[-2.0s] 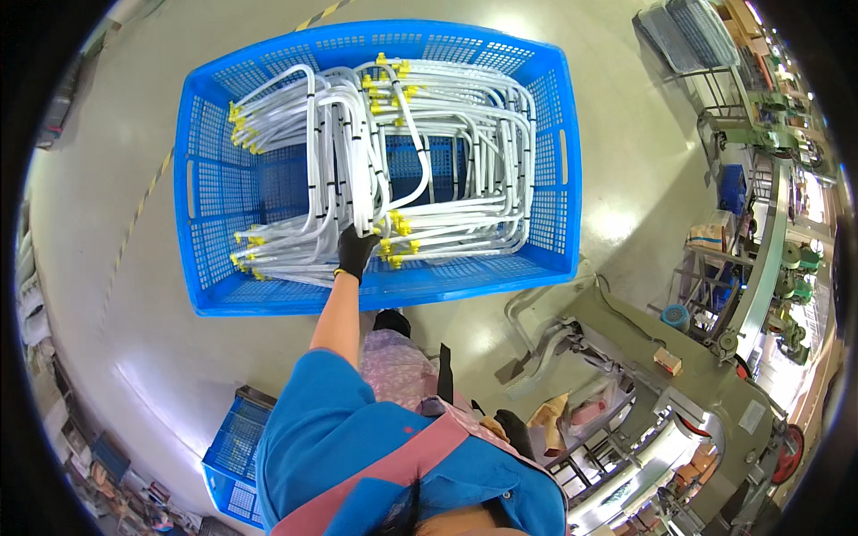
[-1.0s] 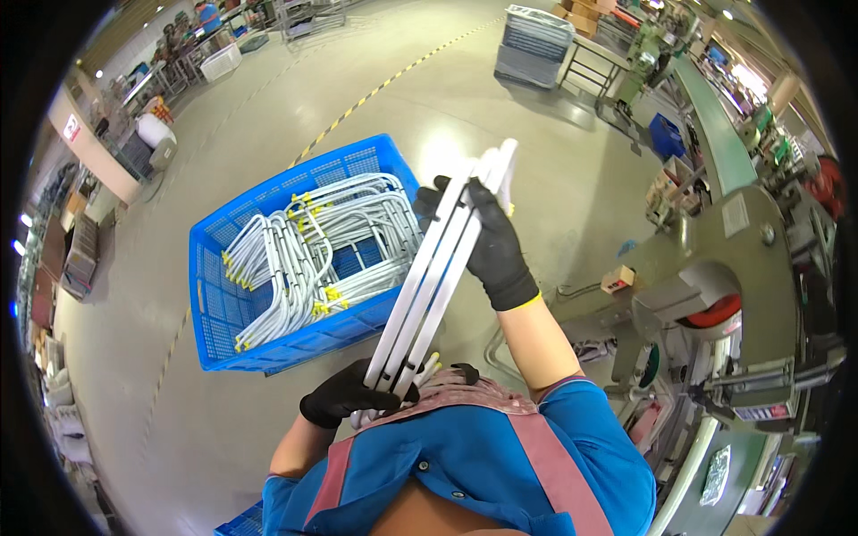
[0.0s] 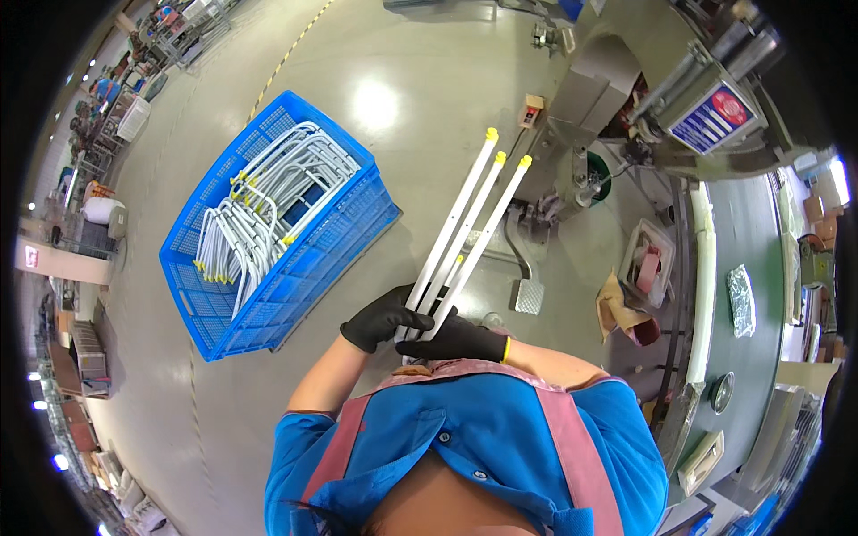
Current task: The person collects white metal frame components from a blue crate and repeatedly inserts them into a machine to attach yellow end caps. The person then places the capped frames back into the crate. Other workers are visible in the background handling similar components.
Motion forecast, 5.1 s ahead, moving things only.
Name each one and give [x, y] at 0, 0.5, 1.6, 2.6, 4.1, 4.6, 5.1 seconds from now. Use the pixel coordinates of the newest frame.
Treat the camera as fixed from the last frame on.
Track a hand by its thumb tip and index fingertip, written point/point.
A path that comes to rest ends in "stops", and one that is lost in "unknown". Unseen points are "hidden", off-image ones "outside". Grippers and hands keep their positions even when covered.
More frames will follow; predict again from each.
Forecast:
bunch of white U-shaped metal frames with yellow caps: [450, 255] [503, 288] [548, 285] [524, 279] [552, 281] [541, 279] [539, 287]
left hand: [432, 327]/[448, 294] [457, 370]/[457, 340] [505, 356]/[496, 339] [477, 340]/[482, 328] [521, 361]/[513, 348] [512, 360]/[502, 347] [521, 375]/[509, 355]
right hand: [410, 348]/[403, 333] [567, 262]/[564, 243] [588, 173]/[582, 163] [586, 189]/[587, 178] [605, 184]/[600, 173] [590, 171]/[585, 161] [583, 183]/[577, 172]

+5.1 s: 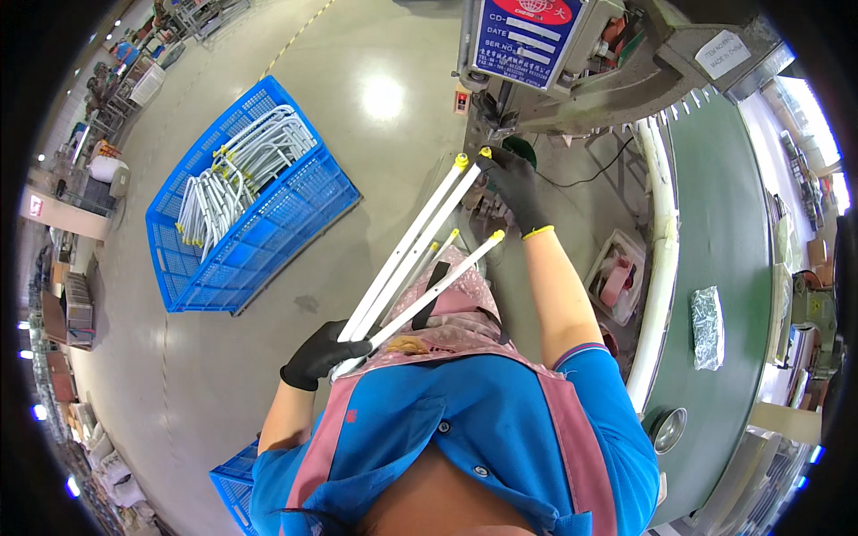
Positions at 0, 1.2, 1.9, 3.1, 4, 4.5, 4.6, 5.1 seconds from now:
bunch of white U-shaped metal frames with yellow caps: [406, 264] [402, 252] [396, 252] stops
left hand: [368, 349]/[373, 330] [365, 338]/[364, 318] [368, 336]/[368, 316] [368, 331]/[369, 312] [365, 331]/[367, 312] [356, 333]/[360, 314] [353, 336]/[357, 316] [351, 333]/[358, 321]
right hand: [480, 162]/[482, 153] [494, 159]/[499, 147] [482, 147]/[490, 139] [484, 151]/[490, 143] [487, 147]/[493, 140] [484, 149]/[489, 144] [482, 153]/[489, 149] [487, 180]/[492, 171]

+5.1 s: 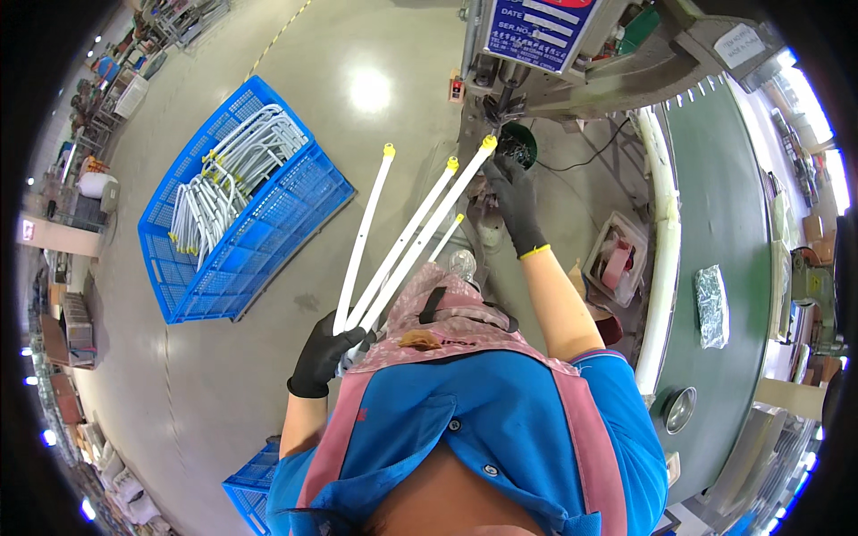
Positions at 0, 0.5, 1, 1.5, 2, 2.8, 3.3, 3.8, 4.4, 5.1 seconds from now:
bunch of white U-shaped metal frames with yellow caps: [399, 245] [363, 237] [377, 187] [399, 203] [384, 217] [431, 254] [411, 254] [412, 252] [424, 255] [423, 259]
left hand: [360, 334]/[366, 320] [337, 302]/[342, 288] [313, 164]/[335, 114] [246, 210]/[289, 171] [311, 255]/[328, 252] [371, 298]/[385, 278] [358, 314]/[367, 292] [353, 309]/[363, 296] [373, 320]/[380, 306] [386, 327]/[391, 314]
right hand: [489, 168]/[493, 159] [492, 223]/[484, 226] [454, 282]/[404, 299] [553, 220]/[517, 186] [404, 199]/[378, 190] [547, 178]/[557, 163] [499, 136]/[505, 131] [490, 145]/[497, 137] [505, 170]/[506, 164] [499, 159]/[501, 152]

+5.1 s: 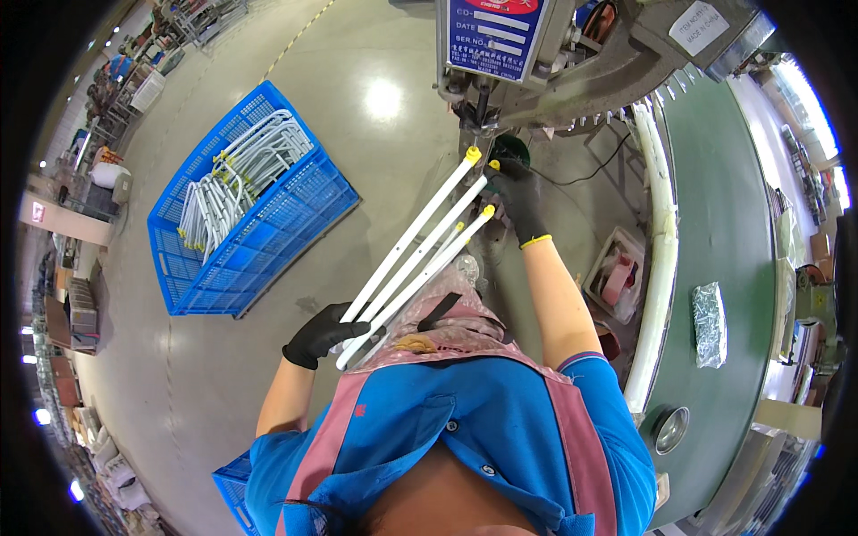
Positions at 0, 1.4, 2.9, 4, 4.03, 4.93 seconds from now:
bunch of white U-shaped metal frames with yellow caps: [409, 265] [399, 266] [393, 258] [378, 268] [368, 268] [258, 379]
left hand: [368, 329]/[377, 317] [363, 347]/[371, 334] [361, 343]/[367, 322] [352, 330]/[354, 310] [347, 325]/[349, 306] [207, 448]/[201, 423]
right hand: [489, 170]/[491, 163] [475, 162]/[477, 158] [474, 146]/[479, 135] [491, 215]/[489, 213] [487, 218]/[485, 217] [310, 431]/[302, 420]

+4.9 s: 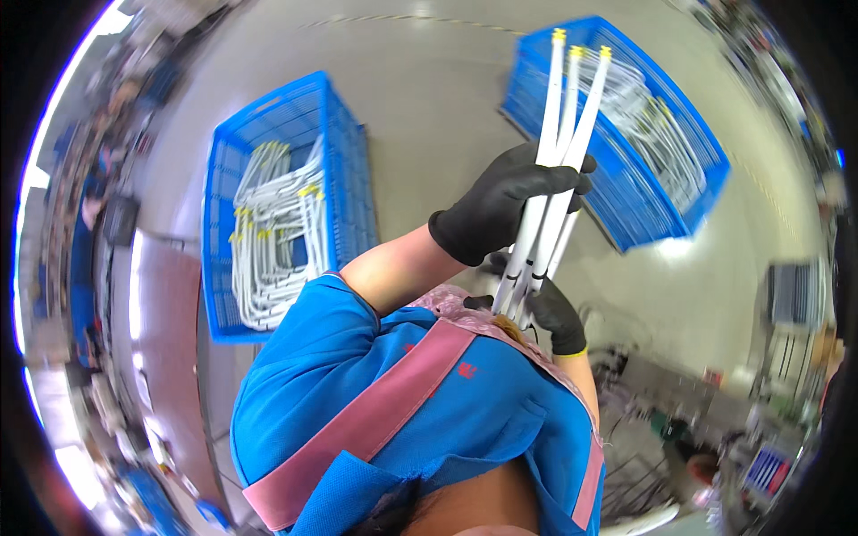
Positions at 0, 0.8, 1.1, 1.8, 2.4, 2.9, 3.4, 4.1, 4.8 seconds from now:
bunch of white U-shaped metal frames with yellow caps: [547, 201] [256, 263] [243, 209] [282, 180] hidden hidden hidden hidden hidden
bunch of white U-shaped metal frames with yellow caps: hidden hidden hidden hidden [614, 103] [614, 103] [607, 105] [684, 68] [729, 256]
left hand: [567, 175]/[582, 164] [151, 258]/[164, 240] [158, 218]/[167, 212] [368, 252]/[366, 252] [502, 196]/[498, 200] [599, 131]/[593, 130] [591, 120]/[587, 109] [671, 78]/[667, 74] [660, 200]/[658, 206]
right hand: [524, 291]/[507, 258] [279, 232]/[275, 226] [247, 180]/[243, 166] [504, 318]/[513, 326] [575, 313]/[574, 317] [563, 319]/[566, 318] [579, 302]/[577, 304] [649, 243]/[644, 245] [775, 324]/[772, 275]

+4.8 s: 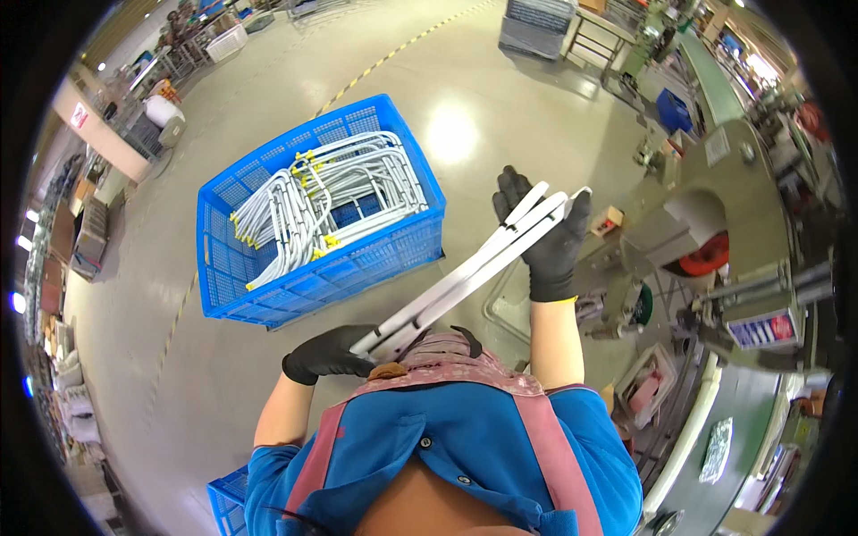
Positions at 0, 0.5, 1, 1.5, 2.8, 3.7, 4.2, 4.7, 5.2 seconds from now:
bunch of white U-shaped metal frames with yellow caps: [469, 275] [469, 352] [487, 391] [562, 416] [574, 414] [563, 408] [558, 411] [565, 407] [583, 411]
left hand: [378, 367]/[386, 344] [380, 401]/[383, 378] [464, 436]/[473, 413] [509, 467]/[510, 439] [530, 462]/[527, 442] [535, 461]/[531, 440] [534, 456]/[533, 435] [531, 455]/[527, 442] [547, 466]/[540, 446]
right hand: [589, 196]/[522, 174] [505, 331]/[464, 317] [461, 459]/[446, 453] [634, 337]/[634, 324] [646, 312]/[643, 300] [616, 306]/[614, 293] [623, 331]/[622, 327] [622, 337]/[623, 327] [643, 327]/[644, 316]

